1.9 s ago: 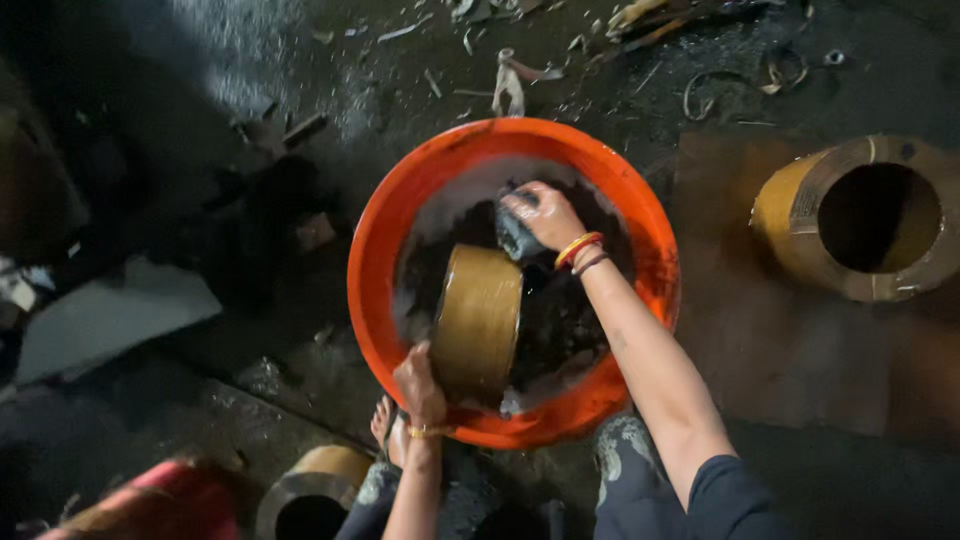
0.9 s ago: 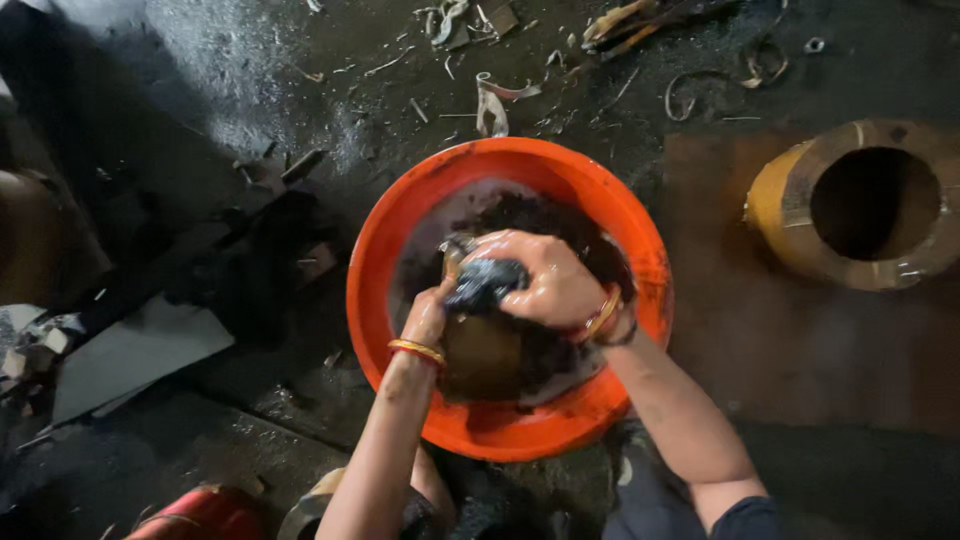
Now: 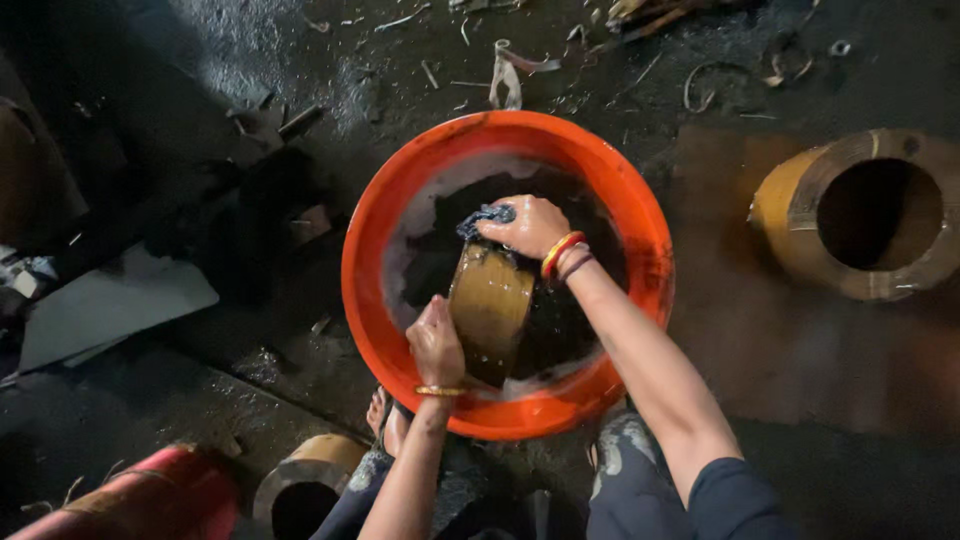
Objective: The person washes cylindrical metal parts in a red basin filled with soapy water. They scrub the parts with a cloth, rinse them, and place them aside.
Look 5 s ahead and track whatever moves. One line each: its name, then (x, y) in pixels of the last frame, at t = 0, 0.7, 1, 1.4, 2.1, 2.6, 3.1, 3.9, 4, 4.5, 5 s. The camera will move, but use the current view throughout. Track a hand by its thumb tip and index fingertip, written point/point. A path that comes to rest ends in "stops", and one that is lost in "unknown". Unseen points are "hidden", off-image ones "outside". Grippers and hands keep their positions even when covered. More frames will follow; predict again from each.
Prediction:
yellow-brown hollow metal cylinder: (489, 309) (492, 293) (493, 284) (513, 270) (506, 292) (494, 299) (466, 325) (503, 280) (498, 287) (488, 285) (486, 279)
dark blue-grey cloth: (486, 224) (486, 240) (500, 208) (499, 271) (491, 246) (490, 248) (497, 233) (506, 210) (498, 210) (495, 221) (518, 198)
left hand: (434, 301)/(452, 306) (435, 270)/(459, 281) (431, 292)/(462, 291) (451, 278)/(471, 285) (465, 267)/(472, 281) (441, 303)/(446, 324) (406, 363)/(426, 357) (437, 286)/(459, 288) (437, 284)/(449, 282) (425, 286)/(454, 288) (417, 285)/(445, 282)
right hand: (474, 230)/(485, 211) (481, 265)/(489, 234) (486, 217)/(503, 196) (482, 326)/(470, 280) (487, 277)/(498, 246) (483, 285)/(495, 252) (531, 245)/(516, 219) (498, 218)/(498, 199) (490, 213)/(502, 188) (485, 219)/(499, 208) (513, 193)/(522, 187)

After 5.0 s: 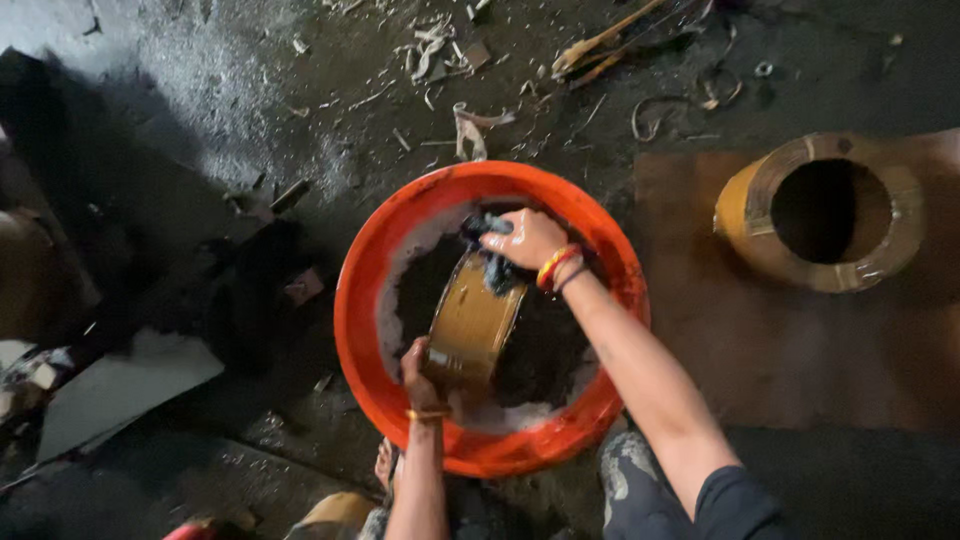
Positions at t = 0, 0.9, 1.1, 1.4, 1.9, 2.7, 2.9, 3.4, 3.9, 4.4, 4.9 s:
yellow-brown hollow metal cylinder: (473, 326) (458, 380) (460, 368) (454, 351) (479, 323) (490, 320) (479, 314) (468, 314) (485, 290) (486, 298) (484, 317)
dark blue-grey cloth: (490, 245) (463, 324) (474, 291) (486, 275) (508, 246) (462, 280) (494, 261) hidden hidden hidden (540, 298)
left hand: (406, 341)/(433, 333) (401, 368)/(418, 376) (393, 371)/(413, 383) (382, 405)/(407, 393) (435, 356)/(452, 355) (440, 311)/(449, 328) (435, 323)/(444, 346) (427, 348)/(451, 369) (436, 299)/(450, 323) (456, 346)/(458, 333) (452, 284)/(459, 317)
right hand: (484, 241)/(493, 234) (455, 339)/(461, 299) (472, 298)/(484, 277) (512, 282)/(510, 243) (516, 259)/(496, 239) (463, 304)/(461, 273) (481, 248)/(489, 234) (530, 291)/(526, 266) (500, 329)/(492, 313) (484, 309)/(475, 285) (466, 363)/(454, 338)

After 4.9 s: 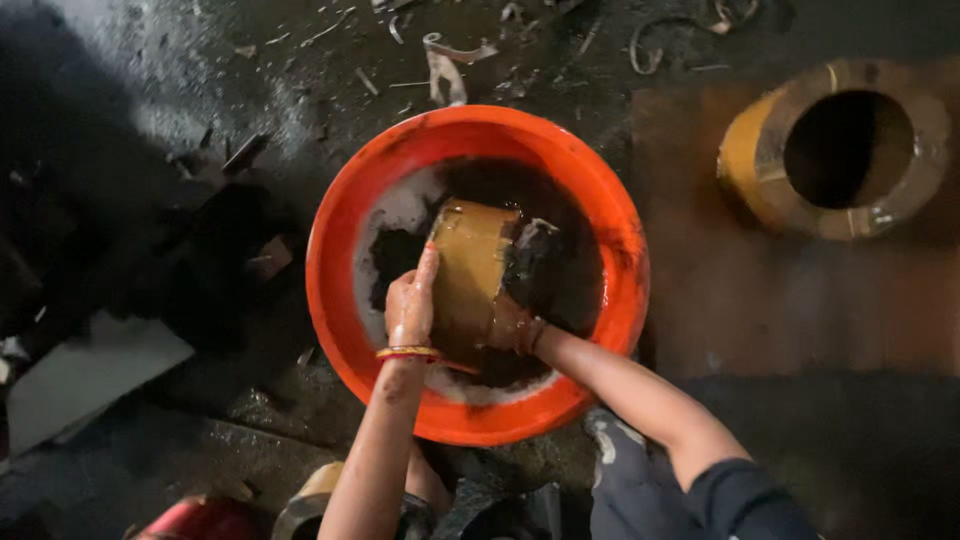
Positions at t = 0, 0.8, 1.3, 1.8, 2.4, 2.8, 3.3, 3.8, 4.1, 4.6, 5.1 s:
yellow-brown hollow metal cylinder: (470, 279) (439, 290) (432, 277) (432, 290) (430, 269) (417, 293) (420, 268) (433, 280) (452, 285) (480, 291) (481, 274)
dark blue-grey cloth: (528, 255) hidden hidden hidden hidden hidden hidden hidden (459, 297) (490, 313) (497, 285)
left hand: (432, 246)/(442, 281) (410, 273)/(423, 285) (413, 334)/(415, 304) (400, 289)/(420, 294) (414, 342)/(412, 326) (393, 272)/(408, 300) (391, 315)/(404, 325) (351, 314)/(384, 289) (404, 343)/(409, 320) (404, 326)/(418, 316) (491, 278)/(434, 257)
right hand: (453, 327)/(438, 302) (457, 313)/(443, 317) (452, 282)/(449, 267) (447, 321)/(449, 332) (457, 294)/(443, 269) (438, 321)/(417, 312) (455, 275)/(448, 260) (444, 317)/(451, 309) (457, 377)/(438, 321) (478, 361)/(463, 340) (493, 339)/(477, 316)

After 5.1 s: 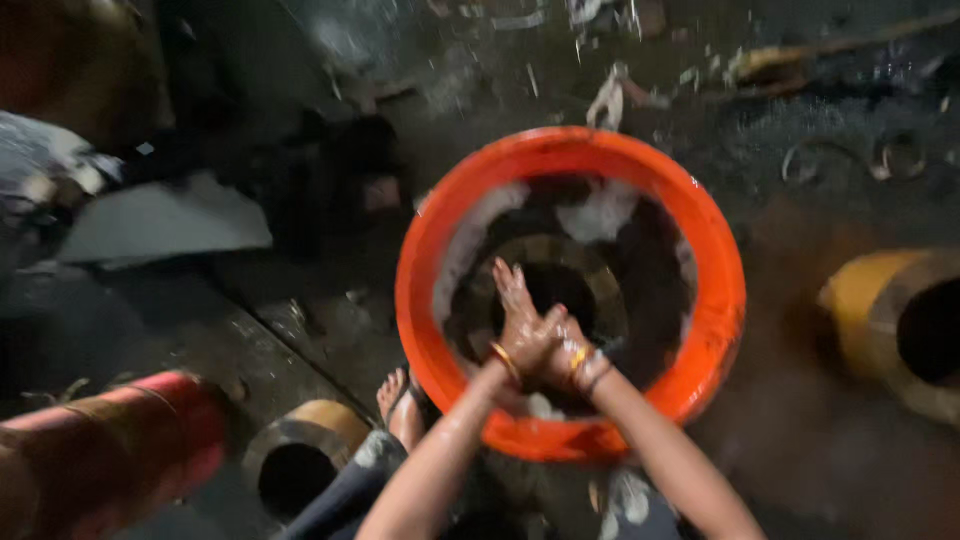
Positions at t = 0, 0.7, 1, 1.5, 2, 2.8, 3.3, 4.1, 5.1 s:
yellow-brown hollow metal cylinder: (547, 300) (566, 310) (578, 289) (596, 294) (601, 287) (592, 292) (590, 295) (594, 291) (578, 297)
dark blue-grey cloth: (554, 316) (574, 288) (558, 281) (529, 287) (547, 235) (543, 245) (541, 252) hidden (520, 276)
left hand: (555, 308)/(512, 265) (481, 311)/(482, 299) (509, 287)/(511, 289) (530, 339)/(530, 304) (542, 319)/(538, 279) (511, 279)/(519, 274) (512, 282)/(511, 278) (519, 283)/(517, 281) (495, 265)/(521, 258)
right hand: (527, 363)/(519, 335) (556, 314)/(541, 295) (559, 289)/(554, 264) (515, 324)/(514, 292) (533, 247)/(547, 219) (530, 275)/(529, 249) (536, 256)/(541, 231) (528, 273)/(540, 250) (506, 311)/(491, 281)

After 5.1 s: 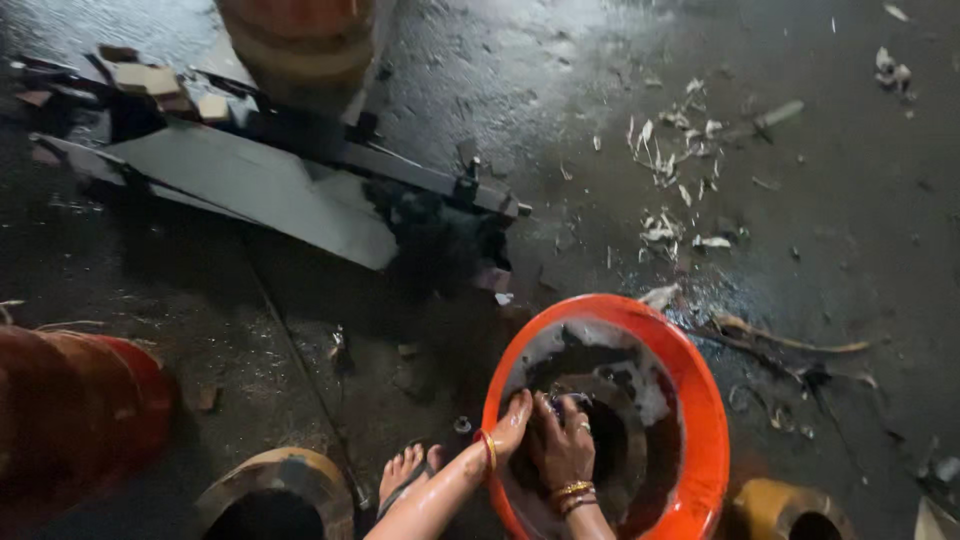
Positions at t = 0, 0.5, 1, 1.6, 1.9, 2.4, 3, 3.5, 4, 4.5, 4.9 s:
yellow-brown hollow metal cylinder: (585, 438) (582, 435) (587, 422) (586, 428) (586, 421) (582, 430) (586, 430) (578, 440) (591, 421) (597, 426) (600, 421)
dark blue-grey cloth: (561, 403) (554, 394) (560, 376) (566, 355) (567, 355) (569, 355) (585, 386) (600, 417) (573, 402) (548, 388) hidden
left hand: (531, 384)/(531, 383) (534, 388)/(508, 381) (541, 387)/(510, 380) (535, 382)/(508, 380) (536, 385)/(512, 390) (531, 383)/(505, 383) (530, 392)/(504, 388) (550, 459)/(517, 412) (557, 361)/(542, 354) (520, 405)/(532, 417) (525, 401)/(545, 419)
right hand: (530, 428)/(537, 398) (529, 392)/(540, 383) (537, 371)/(542, 361) (548, 367)/(560, 364) (551, 370)/(562, 363) (556, 367)/(567, 365) (528, 391)/(532, 370) (581, 402)/(598, 406) (560, 413)/(569, 392) (539, 405)/(545, 385) (538, 426)/(542, 415)

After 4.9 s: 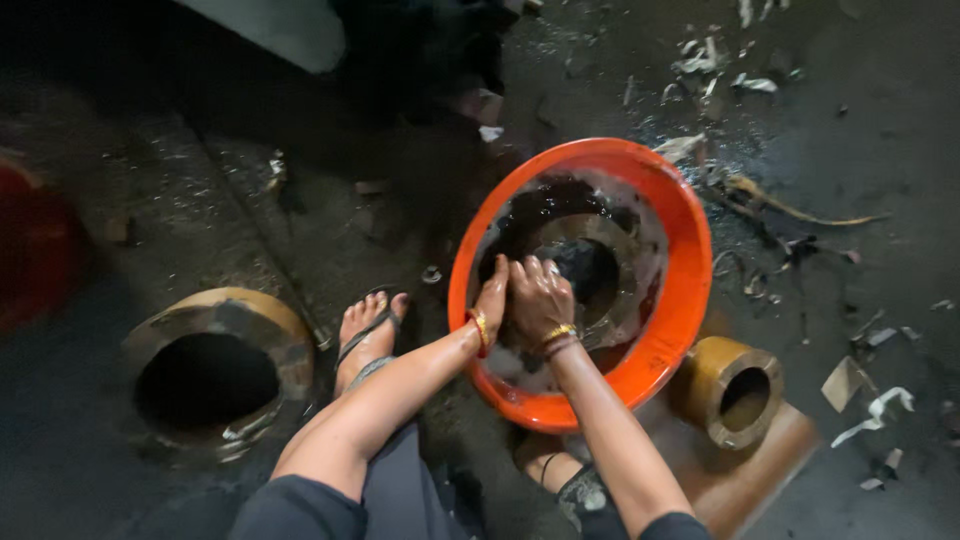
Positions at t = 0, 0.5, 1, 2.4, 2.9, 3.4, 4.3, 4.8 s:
dark blue-grey cloth: hidden hidden hidden (592, 276) (573, 283) (560, 227) (548, 231) (570, 249)
left hand: (504, 252)/(522, 270) (510, 255)/(522, 258) (505, 256)/(525, 268) (546, 308)/(504, 255) (525, 251)/(519, 242) (510, 254)/(512, 261) (511, 256)/(519, 272) (485, 295)/(508, 267)
right hand: (515, 280)/(521, 269) (525, 258)/(535, 244) (516, 254)/(531, 244) (575, 264)/(596, 262) (561, 283)/(567, 260) (548, 235)/(554, 224) (539, 234)/(556, 217) (546, 242)/(561, 227)

